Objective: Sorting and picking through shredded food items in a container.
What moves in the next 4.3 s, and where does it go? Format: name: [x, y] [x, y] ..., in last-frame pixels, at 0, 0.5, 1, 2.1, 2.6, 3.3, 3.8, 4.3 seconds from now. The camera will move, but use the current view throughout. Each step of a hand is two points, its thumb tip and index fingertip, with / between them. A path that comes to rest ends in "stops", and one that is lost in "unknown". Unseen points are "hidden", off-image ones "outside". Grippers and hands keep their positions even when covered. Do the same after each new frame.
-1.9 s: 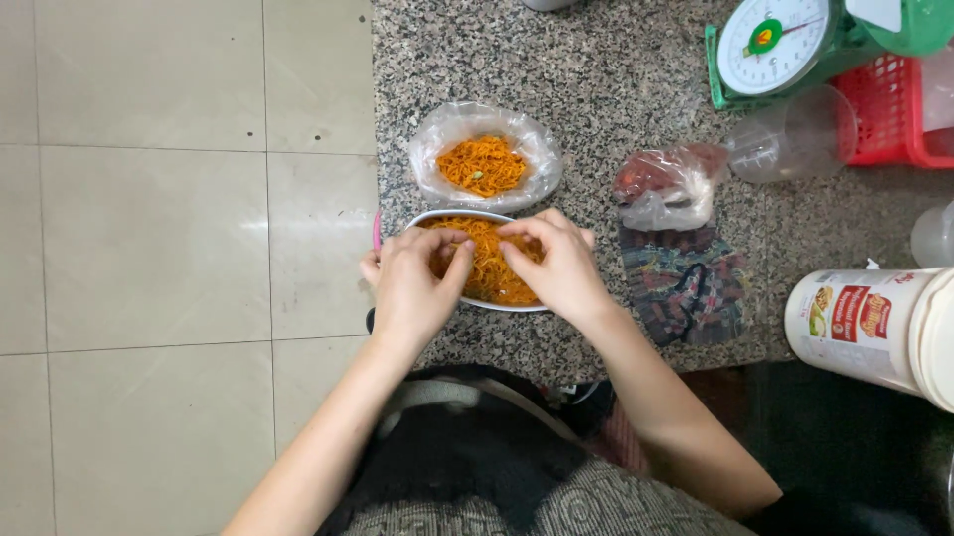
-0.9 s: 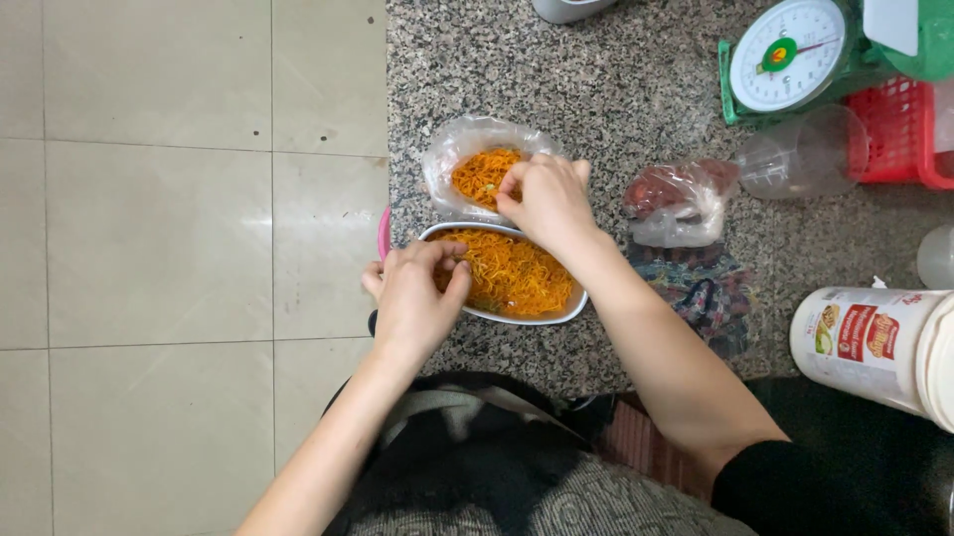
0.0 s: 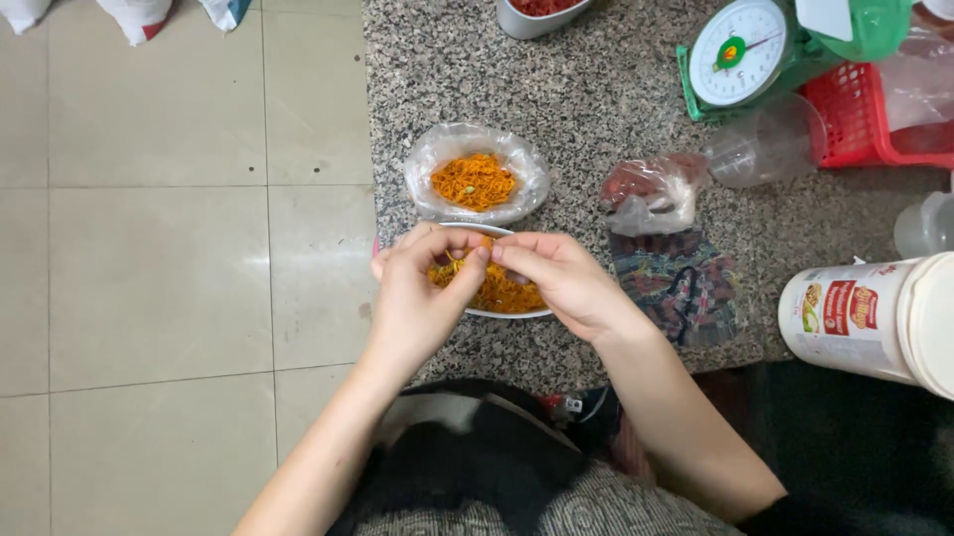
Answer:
piece of orange shredded food: [487, 246] [517, 256] [546, 342] [527, 309] [527, 267] [539, 244] [542, 261] [532, 266]
left hand: [485, 257]/[478, 249] [497, 255]/[510, 255] [529, 329]/[539, 333] [507, 313]/[507, 312] [520, 288]/[516, 284] [537, 260]/[537, 261] [520, 272]/[518, 276] [520, 273]/[517, 275]
right hand: [503, 252]/[485, 255] [538, 273]/[535, 262] [556, 366]/[570, 358] [547, 317]/[559, 308] [536, 295]/[548, 288] [557, 256]/[558, 252] [564, 259]/[571, 252] [547, 275]/[552, 264]

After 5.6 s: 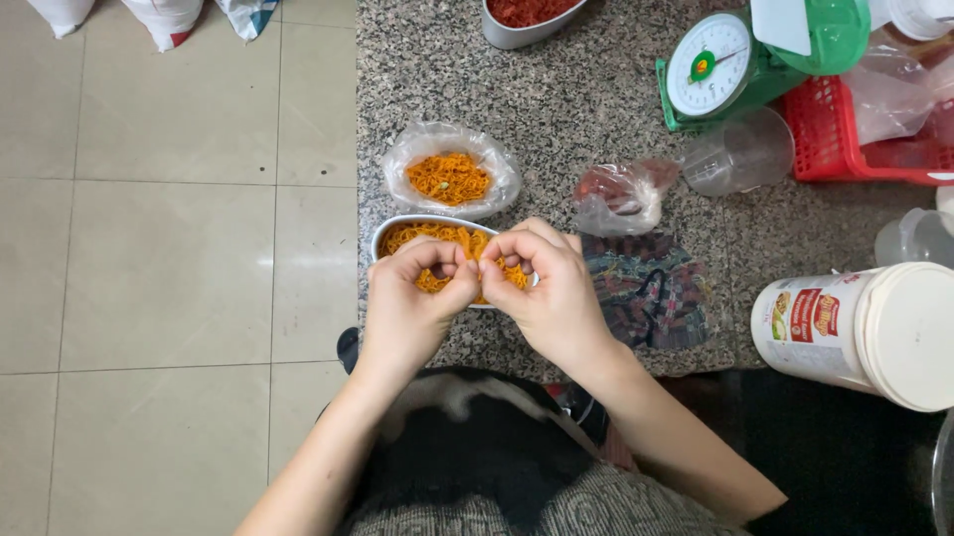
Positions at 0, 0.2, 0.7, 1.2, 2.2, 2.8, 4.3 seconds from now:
piece of orange shredded food: [477, 250] [478, 249] [504, 235] [476, 256] [476, 250] [473, 249] [469, 254]
right hand: [484, 270]/[493, 262] [484, 270]/[493, 260] [512, 252]/[514, 246] [488, 267]/[487, 257] [496, 255]/[496, 242] [493, 253]/[490, 245] [483, 254]/[474, 252]

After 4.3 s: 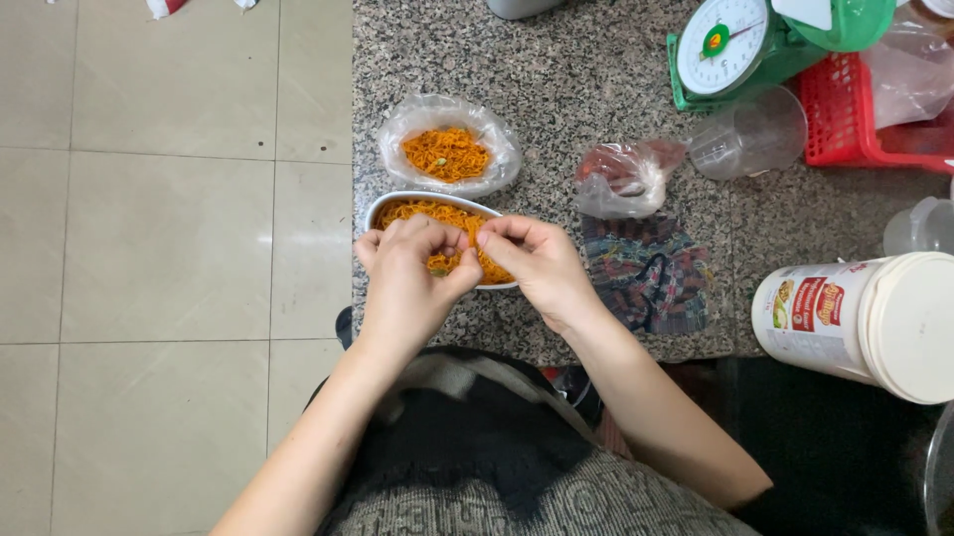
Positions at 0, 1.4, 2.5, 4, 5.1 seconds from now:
left hand: [474, 258]/[459, 253] [471, 250]/[458, 247] [463, 246]/[460, 247] [469, 242]/[465, 244] [461, 234]/[456, 237]

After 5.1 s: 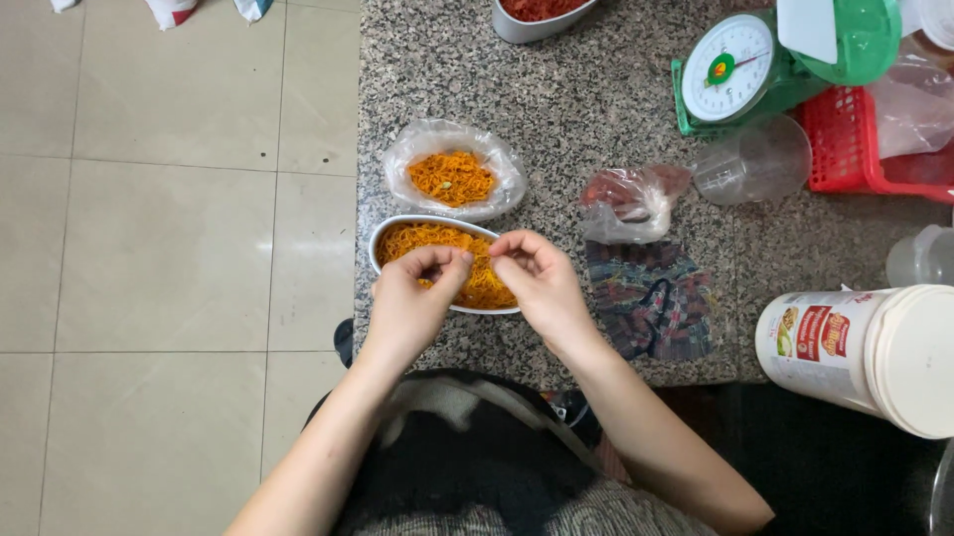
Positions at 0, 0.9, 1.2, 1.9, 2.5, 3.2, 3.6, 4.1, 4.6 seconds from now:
left hand: [465, 261]/[460, 262] [474, 280]/[465, 268] [467, 278]/[459, 278] [461, 265]/[453, 266] [464, 277]/[457, 279] [473, 279]/[463, 279] [468, 281]/[467, 278] [464, 280]/[462, 275] [464, 284]/[454, 288]
right hand: [497, 260]/[493, 252] [483, 256]/[474, 256] [485, 257]/[478, 254] [483, 268]/[483, 260] [485, 275]/[485, 265] [490, 278]/[494, 272] [502, 269]/[504, 262] [485, 271]/[484, 268] [484, 274]/[483, 269]

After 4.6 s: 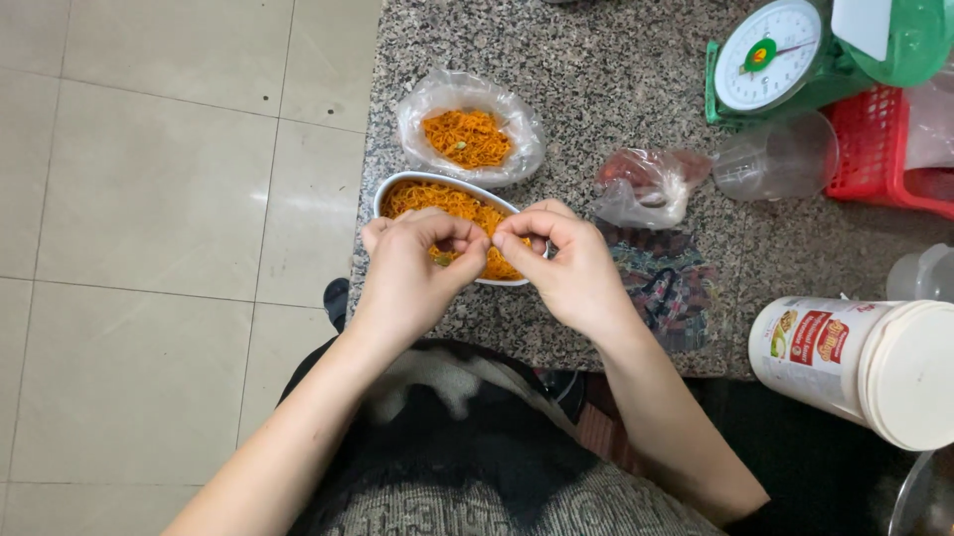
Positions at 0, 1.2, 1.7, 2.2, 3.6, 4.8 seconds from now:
piece of orange shredded food: [490, 240] [487, 240] [485, 233] [485, 227] [486, 225] [516, 217]
left hand: [482, 251]/[470, 253] [481, 247]/[466, 249] [475, 241]/[466, 240] [481, 243]/[467, 244] [478, 239]/[469, 239] [445, 220]/[442, 216]
right hand: [503, 243]/[501, 237] [495, 239]/[498, 232] [496, 241]/[497, 231] [491, 244]/[497, 232] [497, 234]/[501, 222] [521, 242]/[528, 229]

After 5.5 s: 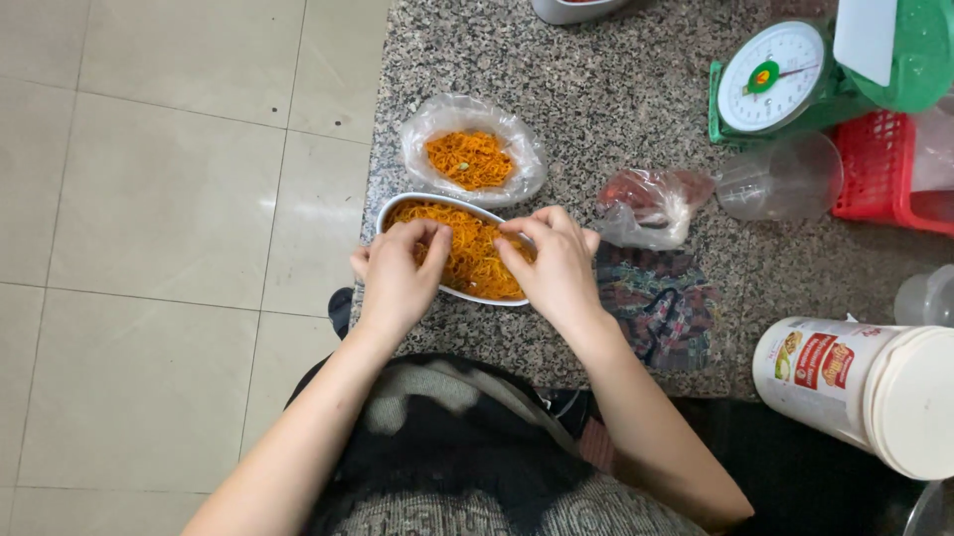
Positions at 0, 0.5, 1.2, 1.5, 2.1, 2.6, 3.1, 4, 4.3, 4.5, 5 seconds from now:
strip of orange shredded food: hidden hidden [488, 149] [503, 156] [497, 168] [485, 169] [479, 166] [457, 179] [428, 185] [433, 178] [487, 209]
left hand: [446, 238]/[442, 237] [450, 246]/[443, 226] [447, 251]/[441, 232] [442, 249]/[438, 230] [450, 228]/[448, 230] [470, 176]/[474, 178] [456, 163]/[461, 169] [438, 190]/[440, 194] [419, 205]/[424, 209] [421, 210]/[420, 208] [470, 250]/[459, 242]
right hand: [501, 247]/[508, 230] [496, 154]/[501, 140] [487, 158]/[489, 150] [506, 157]/[516, 157] [509, 170]/[505, 170] [505, 177]/[498, 170] [517, 176]/[508, 173] [505, 181]/[510, 179] [498, 182]/[512, 171] [498, 182]/[501, 173] [504, 219]/[494, 210]

